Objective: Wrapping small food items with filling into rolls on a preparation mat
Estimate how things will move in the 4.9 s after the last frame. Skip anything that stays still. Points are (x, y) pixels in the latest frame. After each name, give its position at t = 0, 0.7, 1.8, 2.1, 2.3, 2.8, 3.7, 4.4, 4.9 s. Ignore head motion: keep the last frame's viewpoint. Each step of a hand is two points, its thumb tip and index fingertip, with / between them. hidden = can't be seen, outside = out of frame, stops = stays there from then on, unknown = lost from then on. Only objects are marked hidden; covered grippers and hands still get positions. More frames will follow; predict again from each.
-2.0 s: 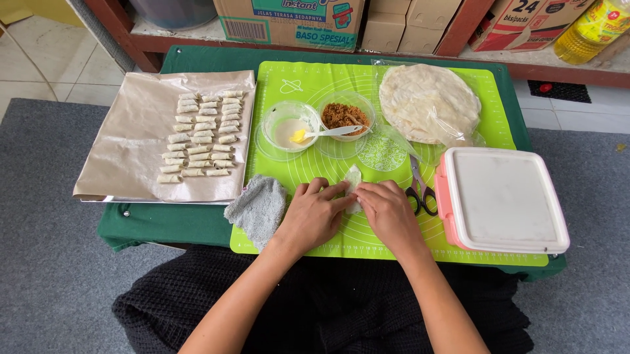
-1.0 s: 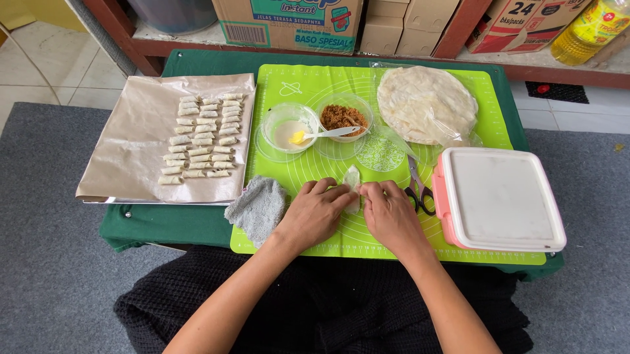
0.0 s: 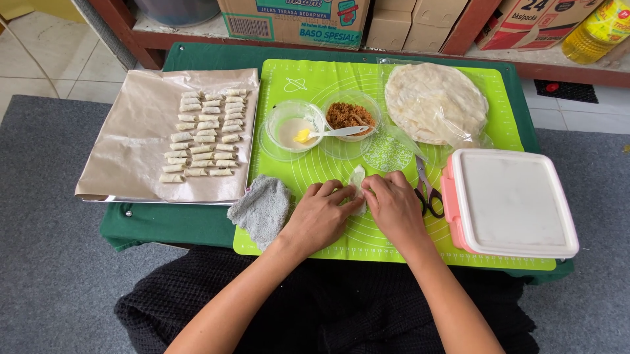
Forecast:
left hand: (344, 214)/(357, 205) (343, 217)/(358, 205) (355, 218)/(355, 203) (353, 207)/(351, 205) (352, 206)/(350, 205) (355, 203)/(352, 198) stops
right hand: (364, 192)/(365, 188) (370, 198)/(368, 198) (371, 203)/(368, 201) (368, 210)/(366, 204) (368, 206)/(367, 203) (364, 202)/(367, 203) (366, 202)/(360, 199) (366, 198)/(363, 199) (362, 196)/(362, 198)

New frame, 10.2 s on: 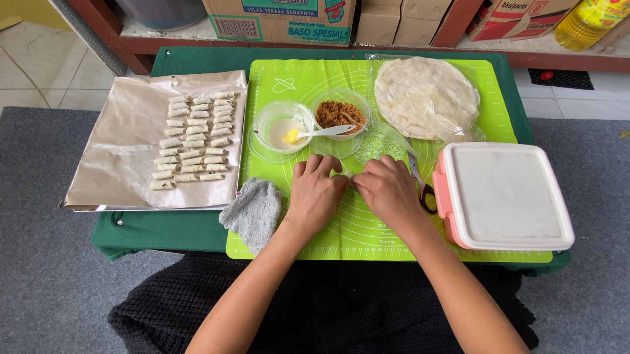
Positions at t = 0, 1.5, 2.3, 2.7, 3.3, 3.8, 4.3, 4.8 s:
small filled pastry roll: (349, 178) (350, 172) (352, 173) (351, 173) (352, 170) (351, 168) (348, 174) (287, 175)
left hand: (345, 183)/(343, 186) (347, 174)/(345, 176) (346, 176)/(347, 177) (347, 177)/(346, 178) (347, 172)/(347, 172) (346, 171)/(348, 171) (336, 171)/(344, 167) (279, 183)/(283, 171)
right hand: (358, 183)/(356, 183) (357, 178)/(357, 175) (358, 173)/(359, 170) (354, 174)/(355, 170) (362, 173)/(355, 170) (359, 172)/(354, 168) (351, 180)/(357, 183) (289, 185)/(294, 180)

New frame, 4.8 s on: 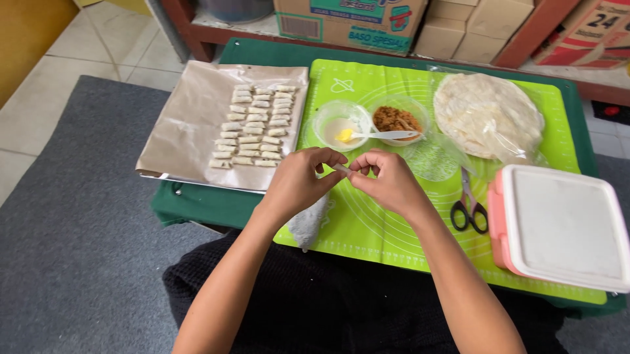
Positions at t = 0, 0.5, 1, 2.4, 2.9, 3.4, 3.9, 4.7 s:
small filled pastry roll: (344, 170) (255, 160) (233, 165) hidden (240, 172) stops
grey cloth with pink edge: (307, 220) (307, 220) (307, 220) (298, 208) (330, 206) (405, 188) (396, 193) (305, 205)
left hand: (339, 176)/(344, 165) (247, 166)/(246, 158) (225, 173)/(223, 160) (269, 193)/(264, 179) (318, 198)/(318, 192) (397, 201)/(400, 169) (391, 203)/(389, 186) (298, 203)/(300, 200)
right hand: (347, 179)/(351, 176) (258, 167)/(260, 157) (243, 168)/(246, 161) (296, 191)/(312, 177) (342, 188)/(339, 181) (410, 180)/(411, 163) (403, 182)/(394, 183) (305, 190)/(299, 186)

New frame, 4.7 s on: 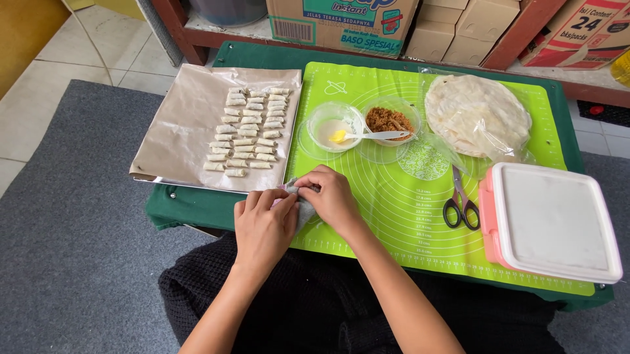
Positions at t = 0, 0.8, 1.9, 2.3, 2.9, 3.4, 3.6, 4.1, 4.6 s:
white container lid: (555, 222) (555, 222) (556, 211) (566, 206) (572, 206) (563, 215) (554, 221) stops
thin triangular pastry wrapper: hidden hidden (601, 234) (601, 234) (561, 202) (534, 180) (506, 191) (472, 217) (427, 192)
left hand: (294, 203)/(295, 199) (395, 219)/(397, 199) (492, 233)/(505, 219) (530, 218)/(535, 220) (548, 229)/(545, 229) (482, 171)/(490, 175) (457, 178)/(460, 182) (432, 200)/(431, 205) (402, 188)/(400, 179)
right hand: (300, 190)/(294, 186) (421, 208)/(423, 197) (579, 250)/(588, 255) (609, 252)/(621, 252) (609, 250)/(624, 255) (567, 251)/(580, 260) (527, 255)/(545, 264) (501, 252)/(532, 231) (430, 195)/(433, 188)

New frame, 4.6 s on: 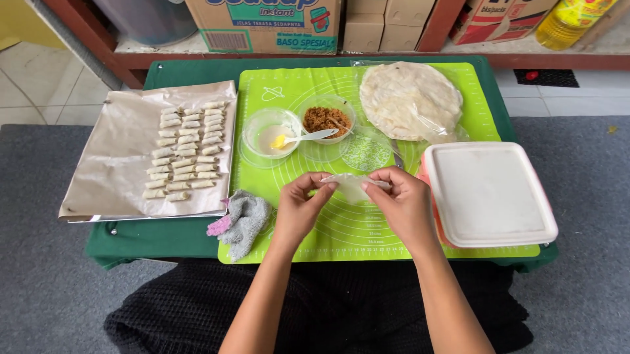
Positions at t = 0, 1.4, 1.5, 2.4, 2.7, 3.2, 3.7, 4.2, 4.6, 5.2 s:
thin triangular pastry wrapper: (354, 186) (332, 194) stops
small clear plastic spoon: (340, 125) (340, 125) (341, 125) (344, 125) (344, 127) (339, 130) (341, 128) (343, 127) (348, 157) (348, 190)
left hand: (337, 185)/(334, 177) (318, 178)/(318, 156) (318, 175)/(317, 153) (318, 169)/(310, 144) (318, 171)/(310, 145) (321, 171)/(312, 143) (320, 172)/(312, 143) (318, 173)/(310, 144) (304, 188)/(303, 155) (312, 213)/(309, 187)
right hand: (364, 187)/(366, 180) (344, 136)/(353, 124) (347, 132)/(349, 125) (355, 124)/(355, 126) (358, 124)/(355, 125) (346, 130)/(344, 131) (347, 131)/(341, 134) (362, 128)/(357, 131) (371, 157)/(362, 160) (367, 192)/(363, 196)

